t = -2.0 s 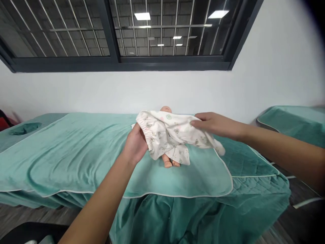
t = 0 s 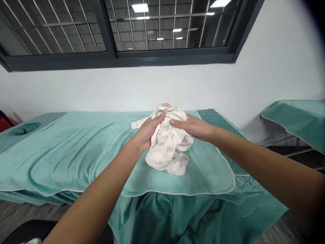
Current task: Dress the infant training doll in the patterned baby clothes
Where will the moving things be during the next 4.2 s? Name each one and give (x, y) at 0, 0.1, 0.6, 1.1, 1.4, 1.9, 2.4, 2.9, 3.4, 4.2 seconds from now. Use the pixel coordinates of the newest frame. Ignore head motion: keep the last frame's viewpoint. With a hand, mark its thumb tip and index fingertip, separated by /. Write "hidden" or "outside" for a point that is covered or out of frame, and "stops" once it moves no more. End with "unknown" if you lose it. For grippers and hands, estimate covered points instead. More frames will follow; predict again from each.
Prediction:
white patterned baby pants: (168, 140) (167, 142) (164, 143) (162, 135) (161, 138) (174, 167) (174, 170) (176, 166) (173, 150) (165, 148)
left hand: (167, 114)/(174, 114) (169, 119)/(175, 117) (164, 114)/(172, 115) (155, 105)/(168, 109) (166, 115)/(170, 117) (179, 152)/(178, 153) (179, 155)/(178, 157) (182, 159)/(182, 154) (173, 138)/(174, 136) (167, 137)/(163, 137)
right hand: (171, 123)/(166, 125) (174, 112)/(169, 115) (165, 136)/(158, 134) (173, 112)/(164, 109) (177, 114)/(165, 114) (180, 159)/(176, 160) (180, 158)/(179, 159) (186, 153)/(187, 155) unknown

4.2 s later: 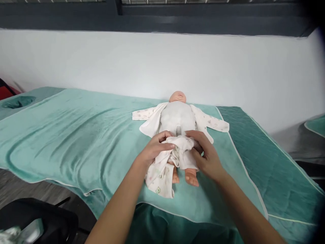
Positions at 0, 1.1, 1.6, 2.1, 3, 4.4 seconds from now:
white patterned baby pants: (172, 159) (168, 152) (171, 149) (172, 148) (172, 147) (184, 170)
left hand: (177, 146)/(171, 141) (165, 125)/(167, 129) (171, 131)/(171, 126) unknown
right hand: (191, 148)/(186, 135) (170, 141)/(166, 138) (174, 129)/(167, 126) (172, 132)/(168, 129) (174, 135)/(167, 129) (174, 152)/(173, 147)

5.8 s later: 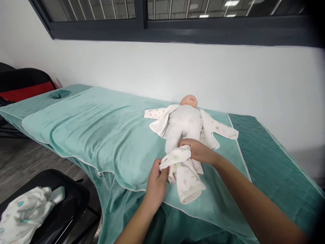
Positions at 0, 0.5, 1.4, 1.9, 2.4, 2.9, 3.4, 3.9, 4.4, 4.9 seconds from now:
white patterned baby pants: (184, 171) (177, 166) (178, 149) (178, 150) (178, 150) (178, 151) (179, 153) stops
left hand: (167, 164)/(169, 167) (162, 144)/(164, 143) (163, 131)/(162, 130) (165, 144)/(166, 144) (163, 136)/(164, 135) (165, 125)/(163, 134) (171, 134)/(172, 134) (171, 137)/(170, 136) (157, 123)/(157, 122) (152, 117)/(150, 119)
right hand: (181, 153)/(182, 154) (177, 154)/(179, 152) (181, 140)/(183, 142) (181, 140)/(182, 142) (181, 140)/(183, 141) (192, 143)/(195, 145) (194, 150)/(196, 146) (200, 143)/(201, 142) (201, 145)/(198, 142) (198, 149)/(195, 148)

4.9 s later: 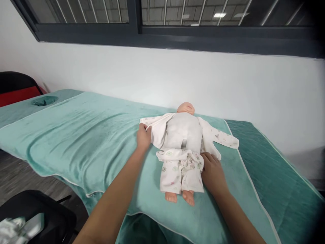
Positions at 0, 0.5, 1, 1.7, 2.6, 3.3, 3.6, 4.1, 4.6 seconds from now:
white patterned baby pants: (181, 169) (181, 169) (181, 169) (181, 169) (180, 167) (179, 164) (178, 165) (180, 163) (181, 159)
white patterned baby shirt: (159, 129) (158, 130) (159, 130) (158, 128) (158, 123) stops
left hand: (149, 127)/(147, 128) (142, 134)/(140, 127) (146, 137)/(149, 131) (165, 142)/(163, 145) (168, 140)/(164, 142) (168, 138)/(164, 141) (169, 139)/(164, 142) (169, 140)/(165, 142) (171, 133)/(168, 134)
right hand: (200, 163)/(197, 161) (201, 162)/(197, 159) (216, 148)/(219, 147) (227, 151)/(229, 148) (195, 155)/(197, 155) (198, 155)/(204, 156) (201, 158)/(204, 159) (206, 145)/(208, 149) (201, 138)/(202, 142)

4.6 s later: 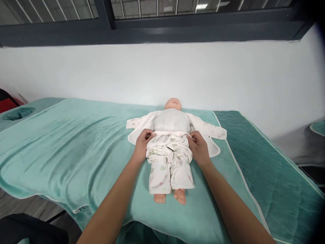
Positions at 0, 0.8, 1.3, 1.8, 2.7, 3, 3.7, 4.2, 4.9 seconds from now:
left hand: (156, 134)/(154, 135) (155, 133)/(155, 132) (156, 132)/(156, 131) (161, 132)/(161, 126) (155, 130)/(157, 127) (155, 129)/(158, 127) (157, 119)/(156, 122) (157, 126)/(156, 126) (157, 126)/(159, 126)
right hand: (187, 135)/(190, 139) (185, 143)/(186, 143) (183, 143)/(184, 140) (180, 136)/(178, 131) (184, 133)/(186, 132) (181, 136)/(184, 135) (182, 121)/(184, 125) (186, 131)/(188, 131) (186, 130)/(186, 129)

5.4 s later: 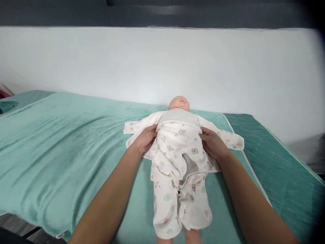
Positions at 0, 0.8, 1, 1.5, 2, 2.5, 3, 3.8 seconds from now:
left hand: (163, 137)/(166, 127) (164, 139)/(169, 129) (167, 139)/(170, 131) (167, 134)/(169, 131) (164, 132)/(167, 131) (164, 127)/(167, 124) (168, 127)/(165, 129) (168, 116)/(166, 118)
right hand: (196, 135)/(196, 135) (193, 138)/(191, 130) (191, 138)/(187, 130) (191, 136)/(187, 133) (195, 137)/(190, 135) (195, 130)/(193, 129) (189, 133)/(189, 130) (183, 117)/(185, 122)

